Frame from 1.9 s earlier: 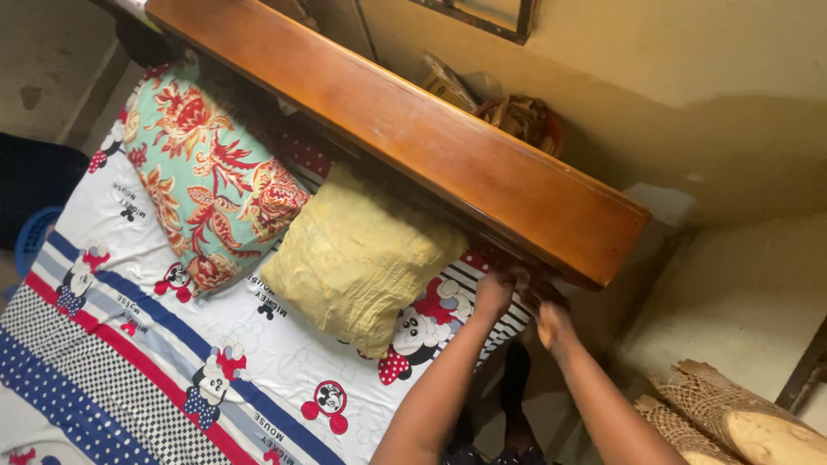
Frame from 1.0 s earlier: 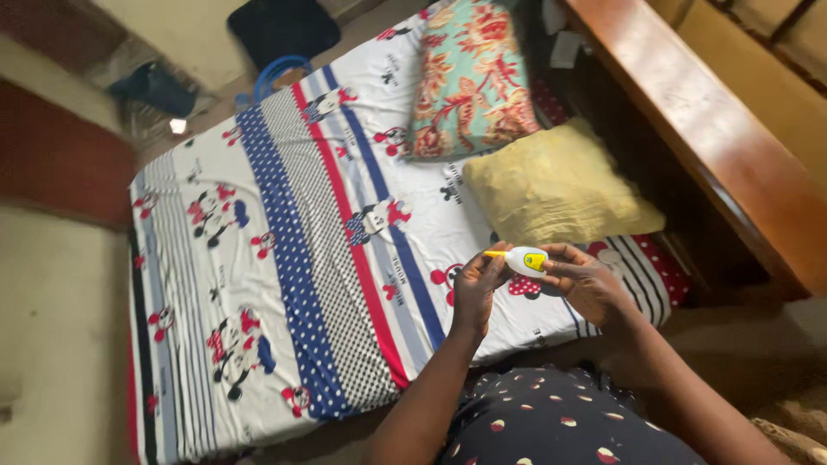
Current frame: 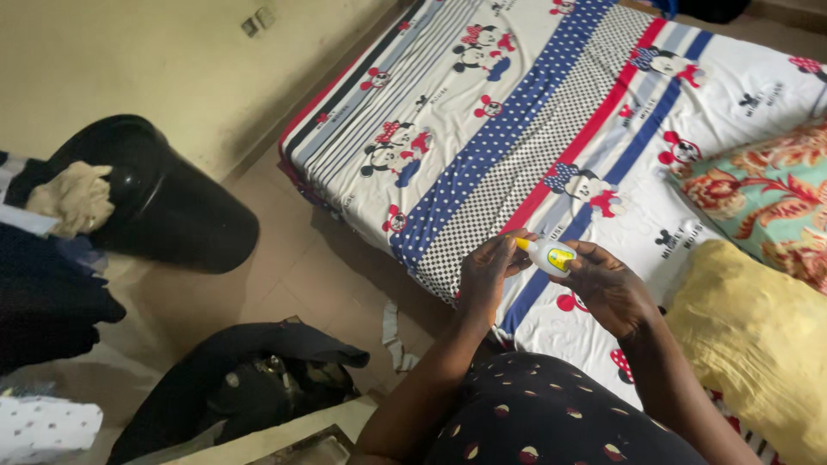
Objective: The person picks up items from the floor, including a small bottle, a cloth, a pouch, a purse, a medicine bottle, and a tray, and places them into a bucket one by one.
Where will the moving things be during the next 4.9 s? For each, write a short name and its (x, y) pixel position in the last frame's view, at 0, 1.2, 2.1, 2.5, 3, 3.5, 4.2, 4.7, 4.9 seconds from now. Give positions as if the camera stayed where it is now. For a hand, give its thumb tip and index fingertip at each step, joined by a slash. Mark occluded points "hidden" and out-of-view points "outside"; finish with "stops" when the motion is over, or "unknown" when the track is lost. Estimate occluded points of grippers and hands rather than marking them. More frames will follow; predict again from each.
small white glue bottle with yellow nozzle: (552, 256) (244, 182) (136, 111) (84, 83) (77, 56) outside outside outside outside
left hand: (509, 241)/(524, 232) (192, 185)/(205, 177) (95, 122)/(100, 119) (46, 93)/(51, 89) (38, 60)/(47, 58) outside outside outside outside
right hand: (577, 262)/(565, 247) (267, 174)/(262, 174) (154, 103)/(153, 108) (99, 74)/(100, 77) (96, 51)/(99, 53) outside outside outside outside

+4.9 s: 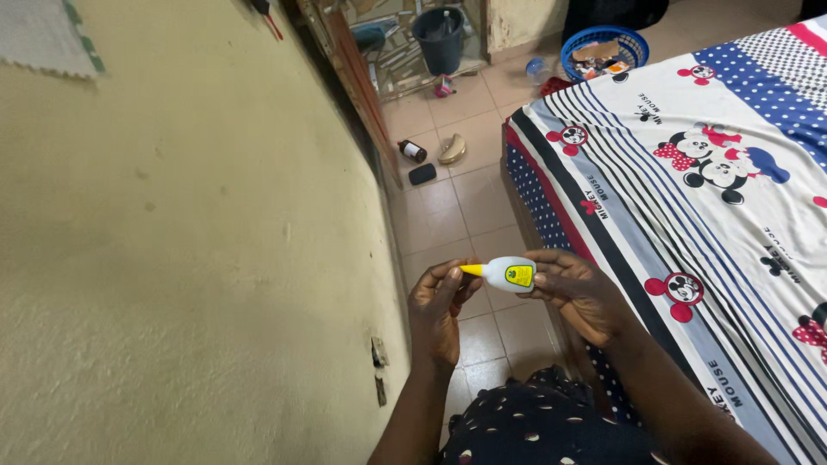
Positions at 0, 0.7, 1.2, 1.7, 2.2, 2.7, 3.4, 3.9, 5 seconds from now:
small white glue bottle with yellow nozzle: (508, 274) (509, 112) (511, 50) outside outside outside outside outside (441, 9)
left hand: (455, 270)/(462, 263) (465, 105)/(473, 103) (472, 43)/(480, 44) outside outside outside outside outside outside
right hand: (539, 275)/(525, 260) (533, 110)/(523, 107) (531, 47)/(524, 45) outside outside outside outside outside (448, 17)/(446, 23)

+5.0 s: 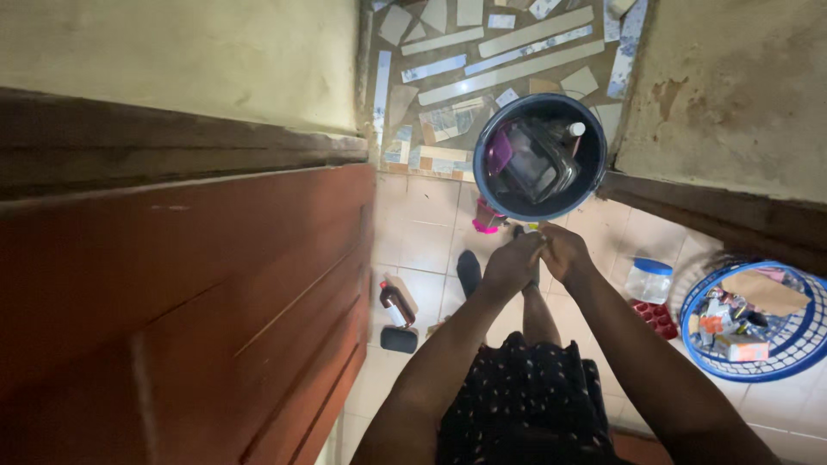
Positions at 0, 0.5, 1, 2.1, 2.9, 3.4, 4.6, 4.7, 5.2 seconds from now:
small white glue bottle with yellow nozzle: (531, 229) (513, 205) hidden hidden hidden hidden hidden hidden hidden
left hand: (535, 256)/(543, 240) (515, 223)/(520, 220) (510, 210)/(511, 204) outside outside outside outside outside outside
right hand: (542, 226)/(533, 221) (529, 216)/(525, 213) (528, 198)/(517, 198) outside outside outside outside outside outside

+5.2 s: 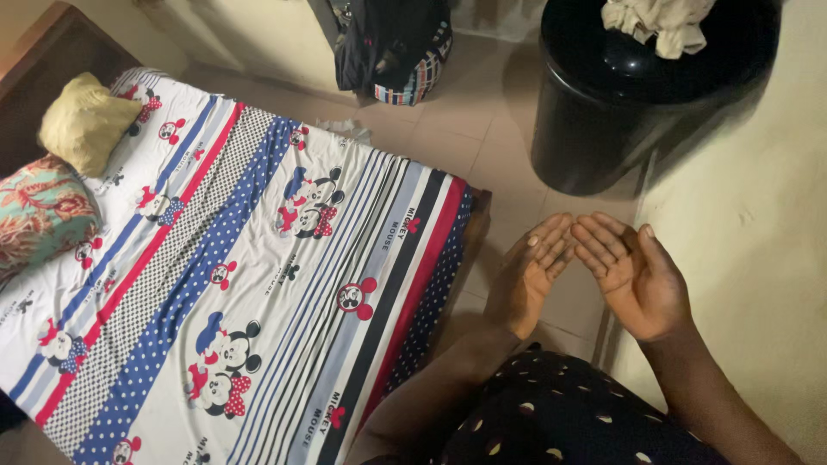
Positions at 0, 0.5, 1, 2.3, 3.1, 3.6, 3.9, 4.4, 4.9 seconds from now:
left hand: (531, 237)/(558, 218) (563, 126)/(586, 115) (535, 5)/(558, 2) outside outside (290, 21)/(293, 24) (312, 69)/(315, 72) (352, 128)/(354, 130) (374, 142)/(377, 145)
right hand: (647, 224)/(598, 217) (671, 107)/(624, 113) outside outside outside outside/(292, 13) (310, 51)/(313, 65) (355, 123)/(358, 126) (368, 134)/(361, 138)

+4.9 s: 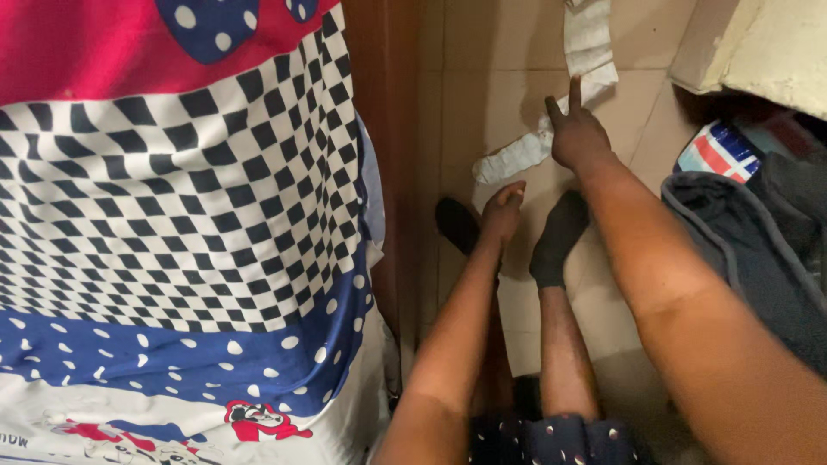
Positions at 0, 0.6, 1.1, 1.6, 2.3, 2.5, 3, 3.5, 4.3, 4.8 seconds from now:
white cloth strip: (581, 93) (524, 239) (513, 394) outside outside outside outside outside outside outside
left hand: (522, 191)/(524, 182) (516, 228)/(521, 218) (489, 440)/(497, 412) unknown
right hand: (560, 141)/(556, 107) (539, 288)/(530, 280) outside/(626, 397) unknown

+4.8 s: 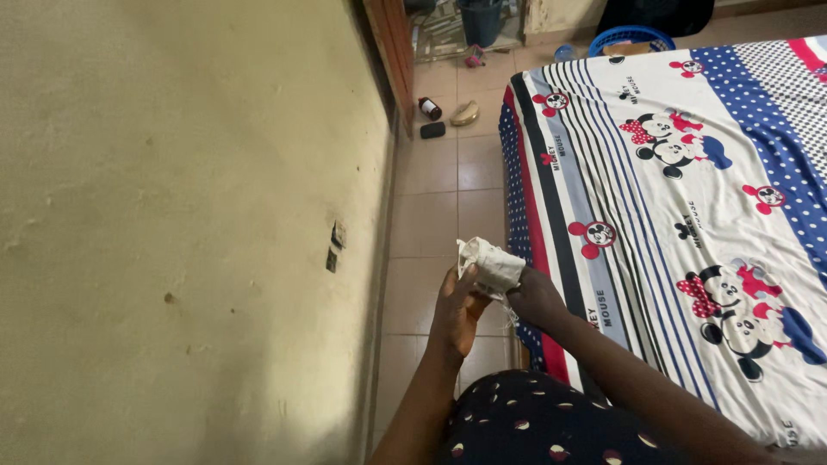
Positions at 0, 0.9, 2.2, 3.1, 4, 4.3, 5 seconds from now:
white cloth strip: (490, 267) (380, 193) (461, 2) outside outside outside outside
left hand: (473, 267)/(479, 255) (376, 193)/(379, 183) outside/(455, 0) outside outside outside outside
right hand: (511, 290)/(501, 271) (388, 202)/(394, 181) outside/(472, 1) outside outside outside outside

